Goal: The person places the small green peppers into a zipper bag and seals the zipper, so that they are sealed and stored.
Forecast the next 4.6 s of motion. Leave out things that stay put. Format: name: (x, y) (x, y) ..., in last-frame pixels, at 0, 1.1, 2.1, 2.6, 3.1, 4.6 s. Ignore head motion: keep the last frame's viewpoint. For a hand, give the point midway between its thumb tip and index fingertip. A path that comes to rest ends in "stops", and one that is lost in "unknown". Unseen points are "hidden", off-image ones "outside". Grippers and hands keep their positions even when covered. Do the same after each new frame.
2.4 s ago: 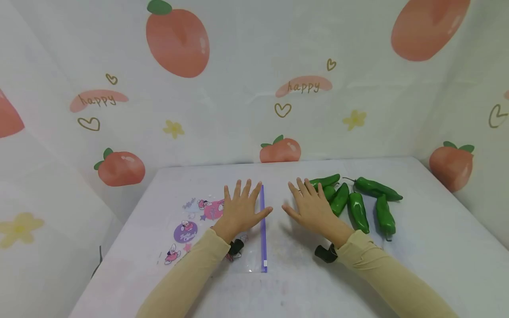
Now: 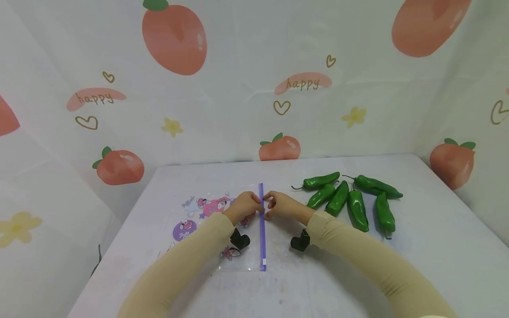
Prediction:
left hand: (259, 209) (256, 209) (249, 200) (235, 190) (238, 192) (247, 201)
right hand: (262, 210) (259, 210) (258, 211) (257, 211) (256, 211) (311, 157)

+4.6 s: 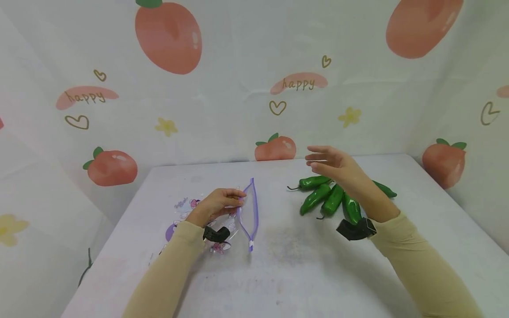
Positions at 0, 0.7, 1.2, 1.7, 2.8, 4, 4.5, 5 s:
small green pepper: (352, 209) (352, 209) (352, 209) (353, 209) (354, 205) (318, 204) (299, 211) (285, 221)
right hand: (307, 157) (343, 181) (349, 195) (351, 203) (352, 197) (313, 194) (294, 205) (279, 216)

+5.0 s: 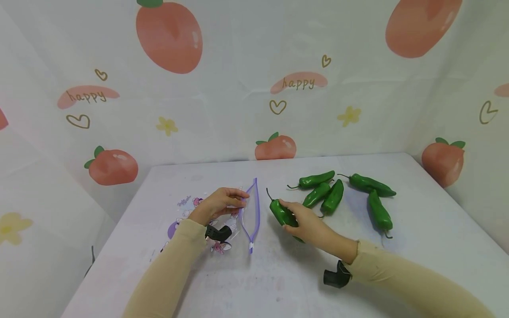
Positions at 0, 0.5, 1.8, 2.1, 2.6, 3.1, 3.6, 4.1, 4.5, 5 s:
small green pepper: (285, 219) (275, 228) (267, 227) (265, 226) (263, 221) (258, 219) (251, 220) (244, 227) stops
right hand: (280, 214) (268, 224) (261, 229) (262, 228) (265, 221) (264, 214) (261, 216) (255, 221) stops

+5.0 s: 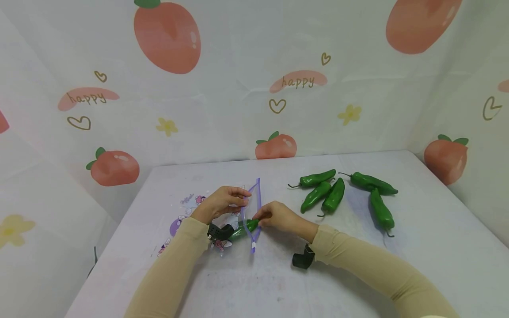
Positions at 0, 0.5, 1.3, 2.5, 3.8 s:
right hand: (254, 224) (254, 222) (267, 189) (345, 165) (378, 203)

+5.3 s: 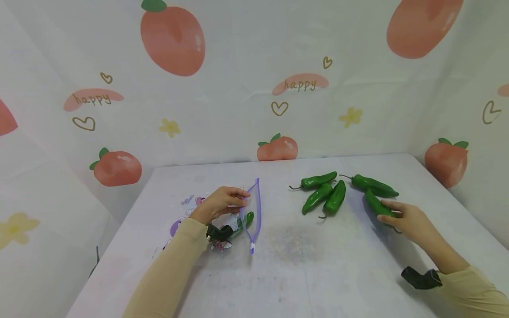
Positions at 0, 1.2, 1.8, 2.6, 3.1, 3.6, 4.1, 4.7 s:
small green pepper: (379, 208) (355, 188) (333, 187) (308, 198) (299, 208) (290, 212) (281, 221) (274, 231)
right hand: (380, 211) (358, 192) (336, 192) (310, 205) (302, 215) (293, 220) (283, 229) (276, 238)

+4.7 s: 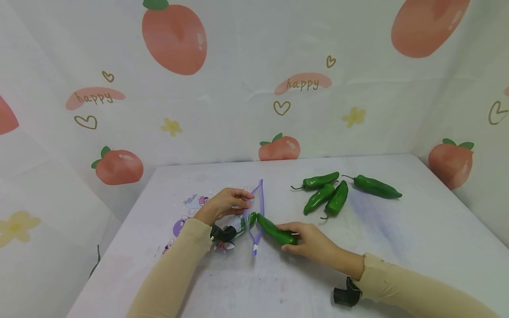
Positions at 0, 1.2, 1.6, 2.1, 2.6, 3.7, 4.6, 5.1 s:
small green pepper: (275, 231) (269, 230) (265, 229) (257, 227) (251, 226) (246, 228) stops
right hand: (277, 239) (273, 234) (271, 229) (266, 222) (260, 219) (253, 222) (252, 222) (257, 215)

